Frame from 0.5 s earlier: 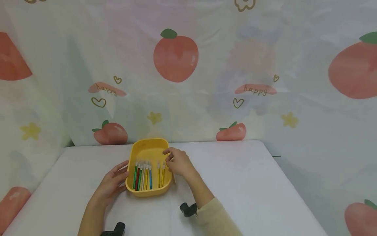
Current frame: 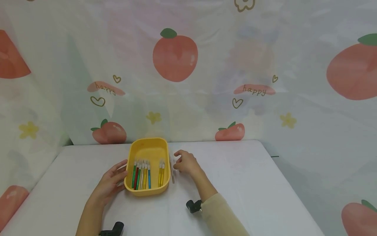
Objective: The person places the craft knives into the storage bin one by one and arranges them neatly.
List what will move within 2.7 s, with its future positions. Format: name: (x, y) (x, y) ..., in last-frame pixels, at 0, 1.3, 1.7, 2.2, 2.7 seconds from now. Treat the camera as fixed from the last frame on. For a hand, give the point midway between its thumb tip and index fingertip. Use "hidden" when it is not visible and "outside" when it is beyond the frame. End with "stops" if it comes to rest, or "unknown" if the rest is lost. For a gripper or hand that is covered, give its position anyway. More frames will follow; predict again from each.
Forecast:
silver craft knife: (172, 170) (173, 167) (177, 165) (168, 160) (156, 160)
right hand: (181, 160) (179, 163) (182, 158) (174, 153) (161, 154)

